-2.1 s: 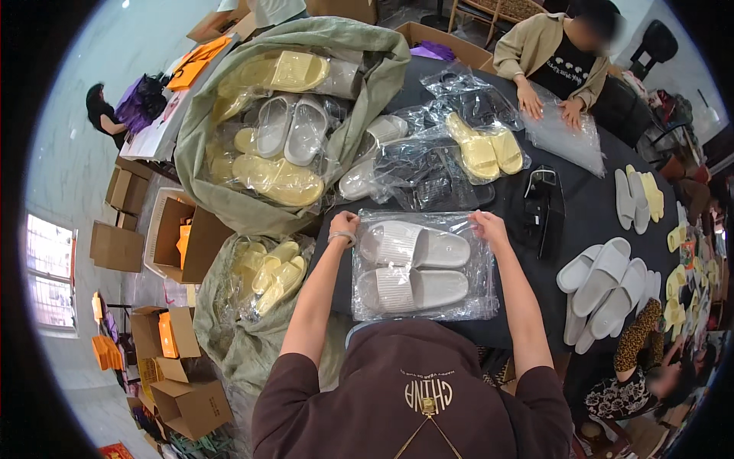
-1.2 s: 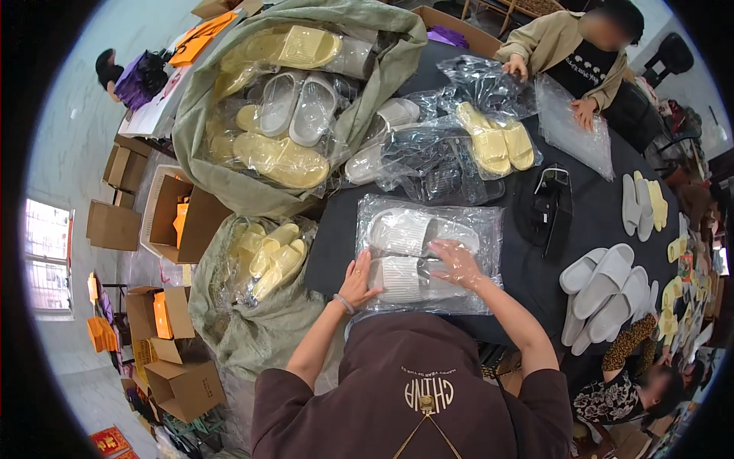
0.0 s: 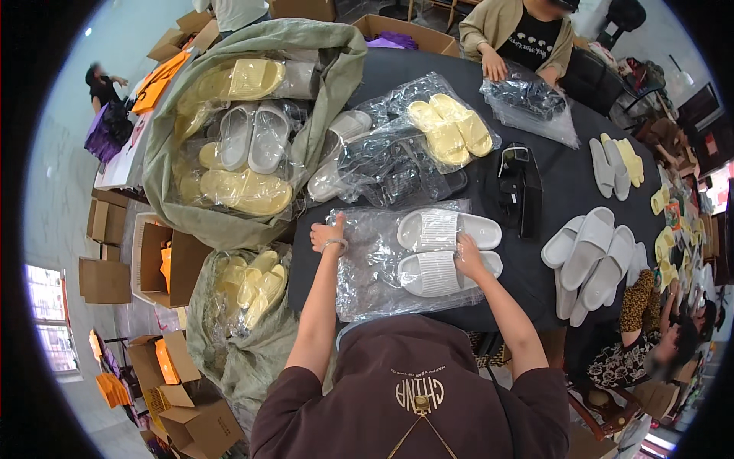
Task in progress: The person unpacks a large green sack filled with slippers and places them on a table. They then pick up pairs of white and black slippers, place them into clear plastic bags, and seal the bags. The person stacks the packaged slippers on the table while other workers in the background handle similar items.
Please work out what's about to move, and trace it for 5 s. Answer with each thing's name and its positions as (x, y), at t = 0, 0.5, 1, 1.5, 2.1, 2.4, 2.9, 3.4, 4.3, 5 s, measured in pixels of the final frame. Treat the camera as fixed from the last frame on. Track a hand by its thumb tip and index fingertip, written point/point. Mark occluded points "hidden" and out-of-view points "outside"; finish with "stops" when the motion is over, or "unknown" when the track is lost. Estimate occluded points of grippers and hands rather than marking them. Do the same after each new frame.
pair of white slippers: (450, 252) (439, 254) (468, 229) (361, 246) (396, 265) (421, 263) (422, 266) (424, 268) (368, 286) (470, 213)
clear plastic bag: (404, 259) (382, 260) stops
left hand: (342, 218)/(317, 227) (325, 235)/(318, 243) (307, 243)/(300, 248) (308, 252)/(291, 246) (335, 277)/(324, 254) (335, 276)/(323, 254) (350, 317)/(339, 276) (328, 273)/(304, 270) (327, 266)/(322, 270) (322, 270)/(318, 270)
right hand: (455, 254)/(451, 240) (448, 258)/(442, 244) (487, 232)/(480, 225) (367, 248)/(371, 237) (406, 267)/(409, 258) (433, 264)/(437, 252) (432, 263)/(438, 243) (431, 261)/(438, 241) (390, 277)/(385, 261) (497, 234)/(492, 215)

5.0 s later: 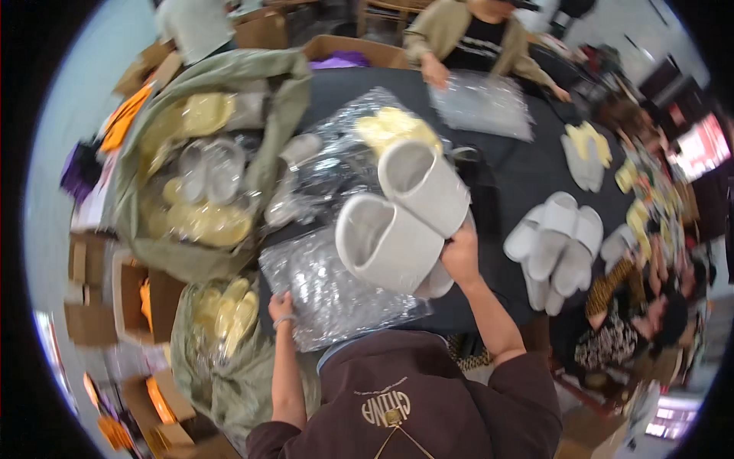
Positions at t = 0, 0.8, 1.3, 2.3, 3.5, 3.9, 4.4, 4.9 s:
pair of white slippers: (407, 220) (592, 223) (569, 190) stops
pair of black slippers: (333, 178) (333, 178) (333, 178) (333, 178) (358, 180) (345, 177) (333, 215) (329, 228)
clear plastic bag: (333, 178) (333, 178) (333, 178) (333, 178) (356, 180) (338, 176) (327, 216) (323, 229)
left hand: (292, 291)/(289, 292) (291, 288)/(289, 292) (289, 289)/(286, 295) (290, 292)/(286, 297) (331, 187)/(319, 187) (298, 173)/(296, 176) (287, 228)/(293, 227) (292, 233)/(296, 231)
right hand: (450, 238)/(442, 219) (599, 232)/(610, 231) (523, 301)/(548, 319) (562, 263)/(572, 277) (509, 271)/(508, 263) (439, 226)/(435, 218) (359, 211)/(360, 205) (351, 220)/(352, 214)

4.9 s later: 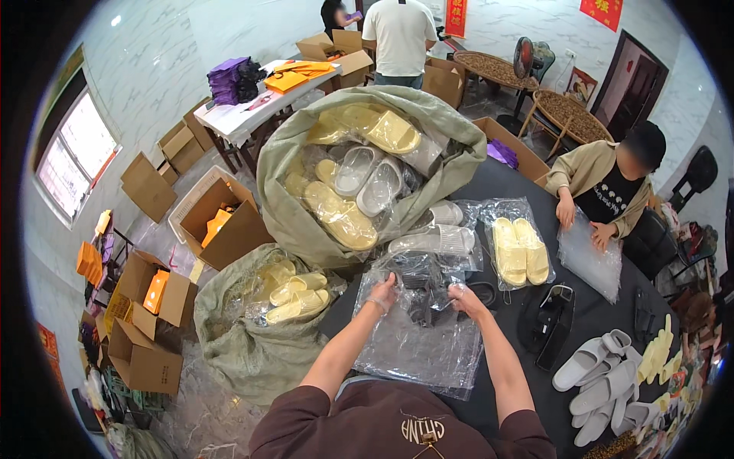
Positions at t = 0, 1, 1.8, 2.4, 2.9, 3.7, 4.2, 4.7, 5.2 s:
pair of black slippers: (427, 287) (436, 324) (462, 319) (470, 318) (480, 317) (477, 322) (467, 342) (473, 346) (510, 332)
clear plastic bag: (422, 285) (428, 310) (424, 306) (416, 300) (422, 312) (421, 318) (415, 326) stops
left hand: (394, 272)/(395, 272) (383, 310)/(381, 311) (348, 295)/(355, 297) (330, 292)/(346, 305) (340, 301)/(344, 298) (346, 318)/(344, 308) (360, 293)/(356, 284) (350, 277)/(344, 288) (349, 301)/(347, 309)
right hand: (449, 291)/(451, 288) (442, 315)/(447, 318) (496, 334)/(474, 311) (481, 317)/(477, 310) (491, 314)/(488, 308) (484, 321)/(482, 316) (469, 336)/(467, 330) (466, 343)/(470, 338) (530, 324)/(516, 322)

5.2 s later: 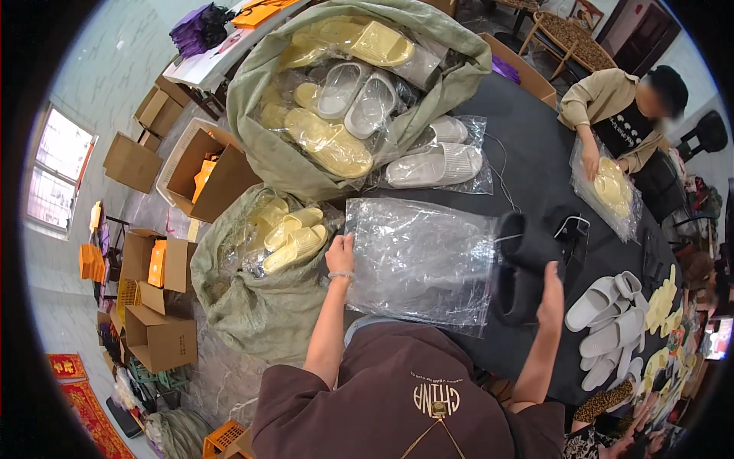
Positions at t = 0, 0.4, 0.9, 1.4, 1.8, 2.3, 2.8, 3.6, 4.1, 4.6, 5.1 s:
pair of black slippers: (525, 266) (551, 241) (412, 264) (411, 262) (413, 262) (432, 242) (431, 243) (492, 250) (456, 249) stops
clear plastic bag: (421, 260) (424, 261) (426, 262) (422, 265) (424, 265) (440, 242) stops
stack of clear plastic bags: (420, 269) (420, 269) (420, 269) (427, 269) (428, 268) (443, 245) stops
left hand: (349, 236)/(347, 245) (362, 242)/(359, 245) (365, 245)/(363, 247) (361, 247)/(349, 239) (364, 245)/(357, 245) (379, 239)/(371, 234) (387, 257)/(378, 232) (388, 267)/(374, 268) (386, 289)/(376, 294) (393, 259)/(378, 246) (382, 212)/(376, 206)
right hand: (550, 263)/(534, 258) (558, 266)/(564, 234) (399, 262)/(420, 250) (486, 264)/(499, 269) (474, 267)/(487, 263) (501, 237)/(517, 224) (432, 246)/(441, 234) (496, 242)/(504, 240) (460, 251)/(468, 247) (453, 253)/(465, 245) (451, 253)/(463, 244)

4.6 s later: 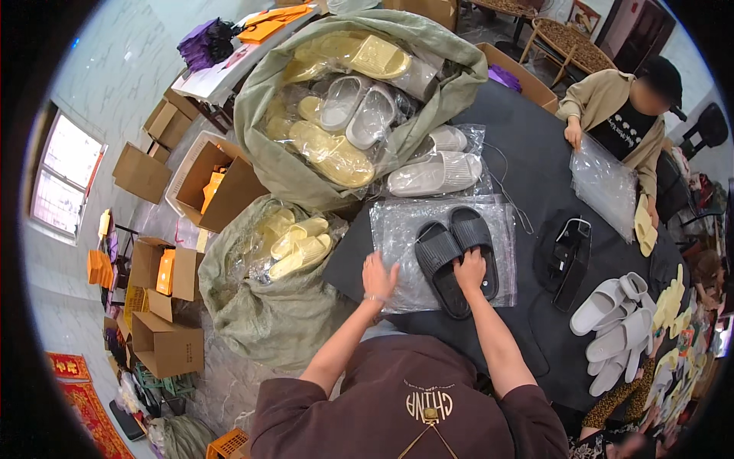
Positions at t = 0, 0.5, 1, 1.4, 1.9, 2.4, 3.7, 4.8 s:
pair of black slippers: (456, 260) (454, 259) (435, 259) (453, 250) (488, 246) (486, 247) (457, 252) (484, 248)
left hand: (396, 265)/(380, 253) (385, 220)/(379, 215) (403, 273)/(397, 252) (405, 272)/(383, 246) (394, 242)/(379, 232) (382, 219)/(378, 222) (414, 296)/(394, 254) (392, 264)/(376, 263)
right hand: (455, 260)/(467, 252) (454, 260)/(465, 250) (439, 260)/(445, 255) (455, 249)/(459, 245) (486, 243)/(500, 238) (485, 244)/(499, 239) (460, 253)/(464, 249) (485, 248)/(496, 240)

